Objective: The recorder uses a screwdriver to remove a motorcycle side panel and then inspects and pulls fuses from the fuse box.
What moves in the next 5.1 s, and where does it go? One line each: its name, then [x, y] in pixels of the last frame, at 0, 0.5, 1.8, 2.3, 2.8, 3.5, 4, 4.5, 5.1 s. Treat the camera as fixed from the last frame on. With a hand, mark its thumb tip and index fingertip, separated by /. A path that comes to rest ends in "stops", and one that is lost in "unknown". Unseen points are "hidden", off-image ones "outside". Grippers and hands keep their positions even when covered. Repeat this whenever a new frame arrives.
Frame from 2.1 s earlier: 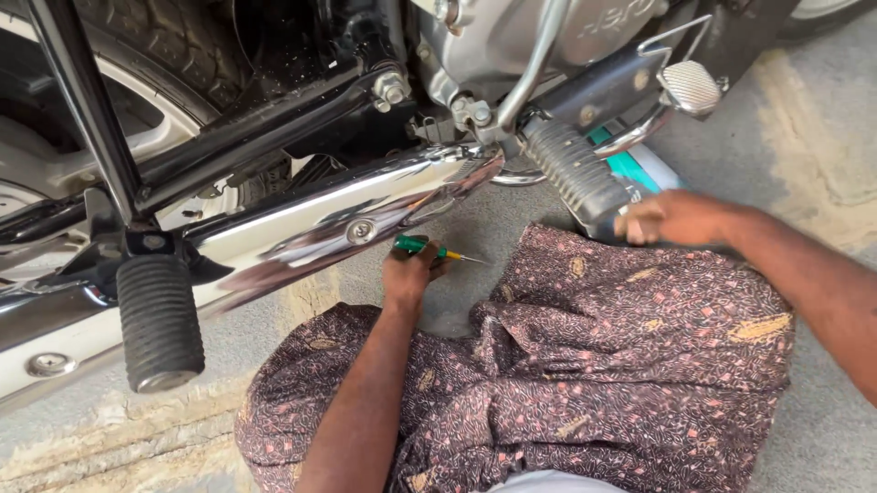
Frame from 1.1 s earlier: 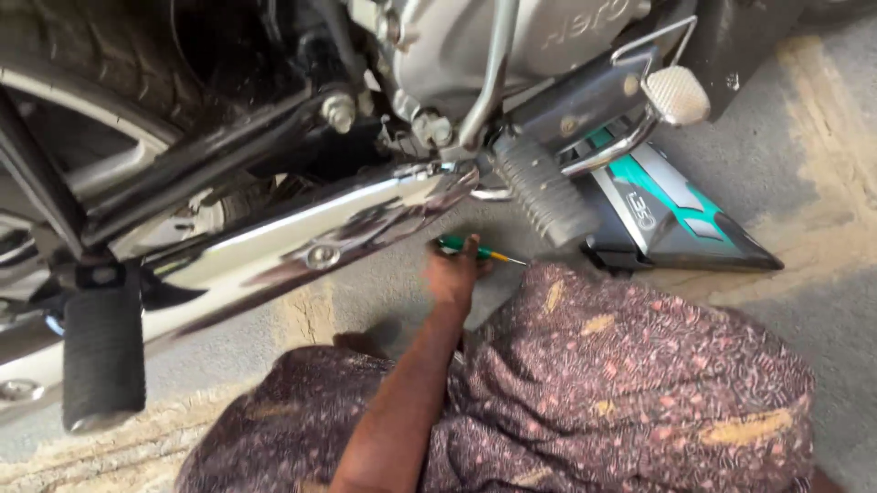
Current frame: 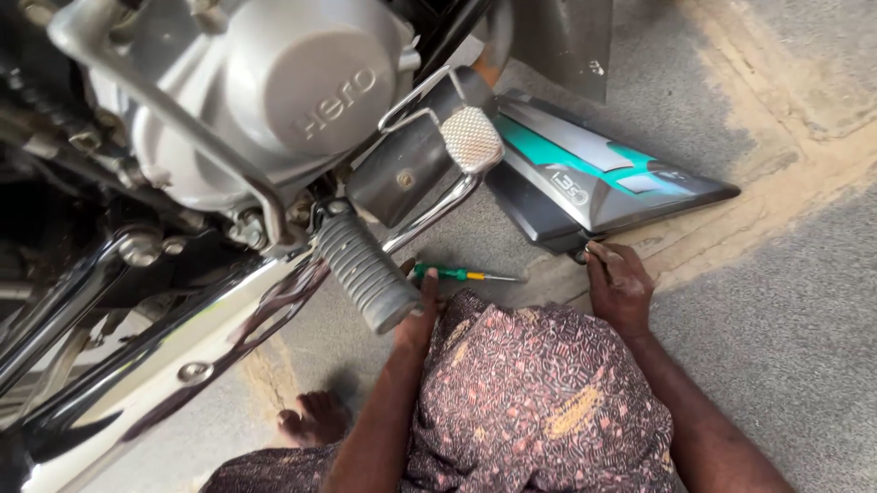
left hand: [434, 273]/[413, 261] [397, 314]/[391, 314] [409, 341]/[404, 339] [210, 417]/[208, 392] unknown
right hand: [589, 254]/[594, 244] [604, 268]/[609, 258] unknown

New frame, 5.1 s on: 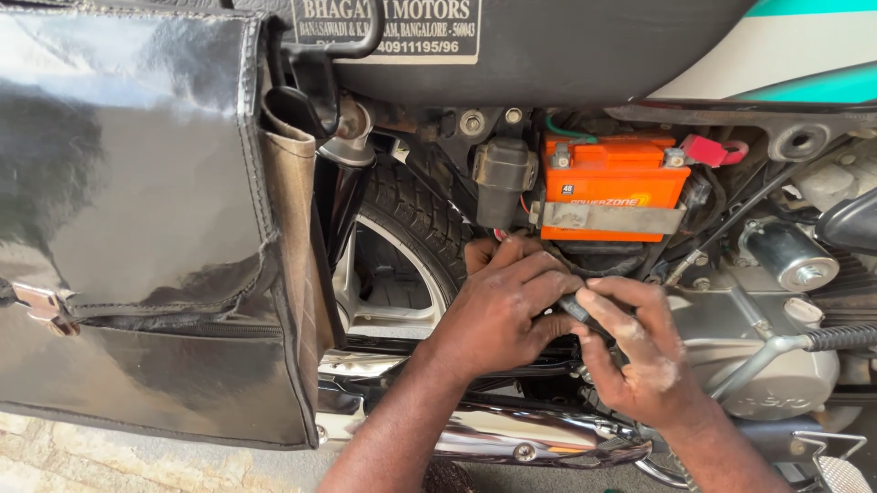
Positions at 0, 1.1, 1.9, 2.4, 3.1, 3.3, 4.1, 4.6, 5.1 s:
black fuse box with hinged lid: [575, 310] [574, 328] [575, 319] [577, 318] [581, 311] [577, 312] [570, 319] [576, 313] [579, 309]
left hand: [577, 330]/[580, 284] [578, 317]/[584, 305] [580, 307]/[589, 295] [576, 280]/[581, 276] [567, 302]/[588, 267] [566, 305]/[589, 268] [546, 289]/[580, 236] [562, 341]/[590, 263] [570, 333]/[579, 284]
right hand: [584, 330]/[587, 294] [561, 353]/[595, 320] [572, 339]/[599, 308] [549, 371]/[597, 278] [564, 369]/[600, 281] [578, 346]/[600, 289] [602, 315]/[594, 285] [602, 311]/[600, 279] [582, 331]/[595, 300]

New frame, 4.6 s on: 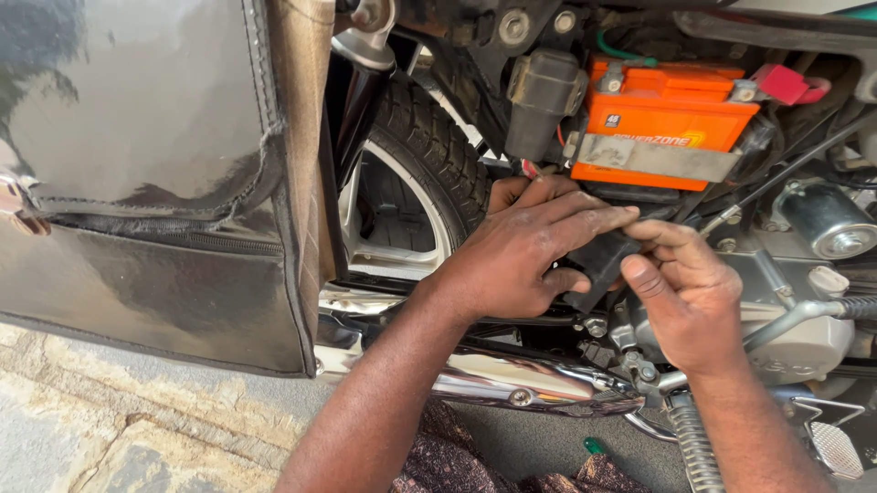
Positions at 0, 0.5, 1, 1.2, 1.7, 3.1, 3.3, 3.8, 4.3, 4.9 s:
black fuse box with hinged lid: [599, 266] [606, 261] [606, 260] [605, 260] [596, 252] [619, 265] [616, 269] [609, 272] [603, 272] [617, 261]
left hand: [586, 293]/[632, 208] [597, 284]/[615, 231] [595, 278]/[604, 242] [600, 281]/[606, 242] [586, 266]/[596, 240] [615, 269]/[628, 236] [623, 246]/[639, 223] [620, 228]/[633, 221] [623, 231]/[636, 222] [633, 224]/[648, 207]
right hand: [632, 264]/[633, 230] [607, 284]/[625, 252] [607, 276]/[629, 255] [609, 277]/[628, 254] [612, 262]/[616, 253] [708, 278]/[705, 267] [679, 302]/[672, 285] [653, 334]/[629, 332] [597, 327]/[599, 326] [593, 298]/[603, 291]

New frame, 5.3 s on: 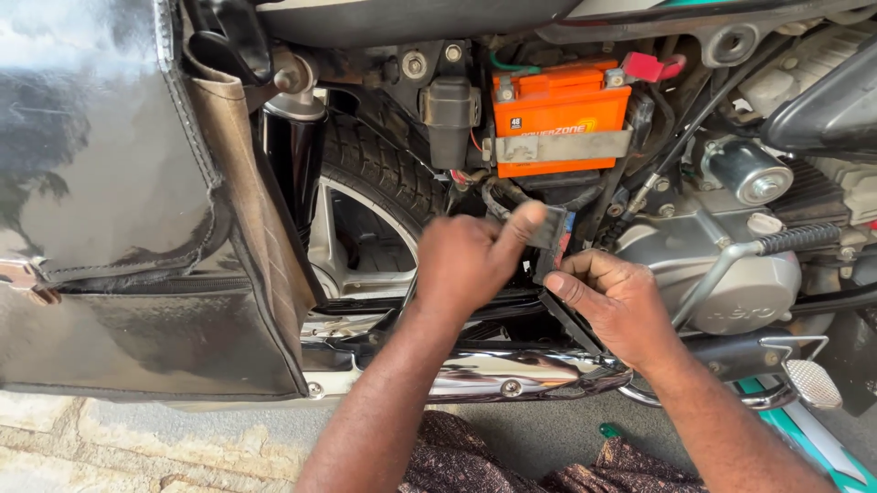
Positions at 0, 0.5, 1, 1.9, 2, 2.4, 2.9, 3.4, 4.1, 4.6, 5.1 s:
black fuse box with hinged lid: [552, 244] [541, 259] [537, 256] [528, 265] [530, 259] [539, 264] stops
blue blade fuse: hidden hidden hidden [489, 342] [483, 338] [585, 259] [663, 232] [702, 231] [705, 228] [650, 232] [649, 237]
left hand: [529, 209]/[497, 255] [534, 205]/[517, 264] [523, 206]/[518, 247] [519, 209]/[514, 250] [520, 207]/[515, 250] [531, 203]/[513, 262] [534, 203]/[517, 258] [537, 204]/[515, 254] [538, 205]/[514, 256] [534, 207]/[519, 257] [534, 209]/[521, 256]
right hand: [556, 282]/[555, 284] [517, 302]/[522, 292] [514, 296]/[515, 289] [493, 345]/[512, 348] [486, 349]/[505, 351] [594, 275]/[592, 261] [664, 248]/[666, 243] [698, 251]/[707, 245] [702, 242]/[726, 236] [651, 248]/[667, 230] [648, 250]/[666, 236]

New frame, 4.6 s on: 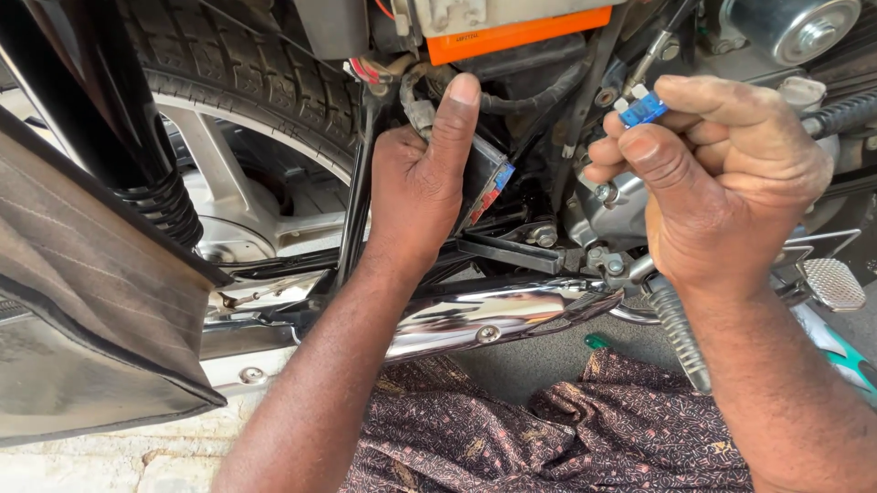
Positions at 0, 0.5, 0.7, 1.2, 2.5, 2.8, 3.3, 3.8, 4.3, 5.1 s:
blue blade fuse: [640, 108] [639, 116] [637, 113] [618, 122] [570, 116] [562, 115] [569, 108] [574, 106] [587, 99] [581, 101]
left hand: [465, 93]/[456, 171] [466, 95]/[459, 170] [465, 96]/[456, 174] [462, 96]/[464, 167] [459, 91]/[470, 151] [455, 92]/[471, 148] [458, 90]/[460, 165] [459, 92]/[466, 157] [459, 86]/[466, 153] [460, 90]/[463, 160]
right hand: [641, 135]/[666, 102] [637, 138]/[664, 111] [642, 144]/[661, 109] [624, 143]/[644, 116] [577, 129]/[584, 103] [563, 133]/[569, 103] [568, 126]/[577, 87] [574, 124]/[582, 85] [591, 109]/[587, 77] [592, 109]/[599, 70]

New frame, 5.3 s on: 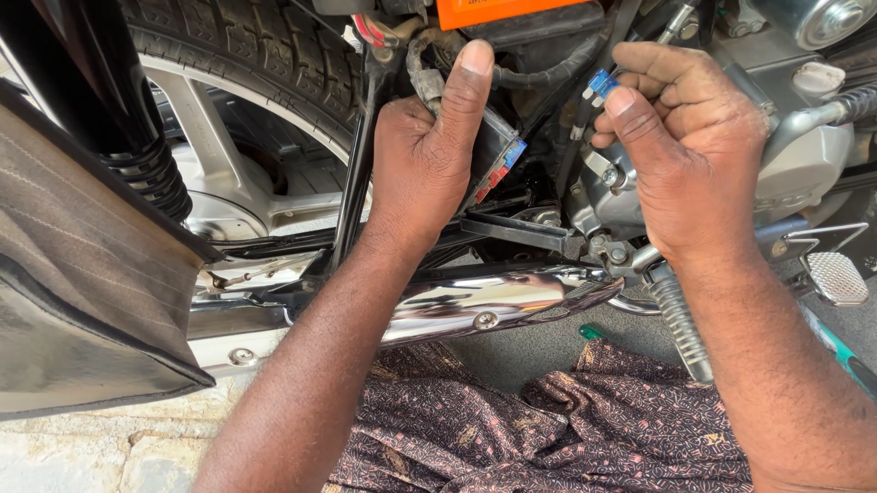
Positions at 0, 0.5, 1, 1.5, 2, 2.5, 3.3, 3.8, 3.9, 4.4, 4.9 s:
black fuse box with hinged lid: [495, 159] [495, 158] [507, 144] [469, 136] [493, 142] [486, 131] [479, 133] [479, 133] [479, 134] [485, 140] [483, 140]
blue blade fuse: [600, 86] [600, 86] [569, 164] [500, 190] [550, 165] [511, 179] [501, 199] [492, 201] [488, 202] stops
left hand: [478, 67]/[475, 142] [481, 71]/[473, 142] [502, 104]/[505, 162] [393, 61]/[481, 156] [453, 86]/[492, 163] [438, 79]/[483, 165] [425, 73]/[477, 156] [423, 78]/[484, 157] [424, 77]/[484, 156] [433, 76]/[480, 164] [432, 74]/[485, 158]
right hand: [613, 93]/[620, 57] [613, 94]/[620, 62] [589, 157]/[562, 146] [519, 210]/[514, 179] [566, 165]/[550, 159] [532, 187]/[519, 171] [519, 211]/[511, 198] [509, 212]/[503, 200] [506, 213]/[501, 201] [496, 215]/[494, 206] [496, 215]/[491, 207]

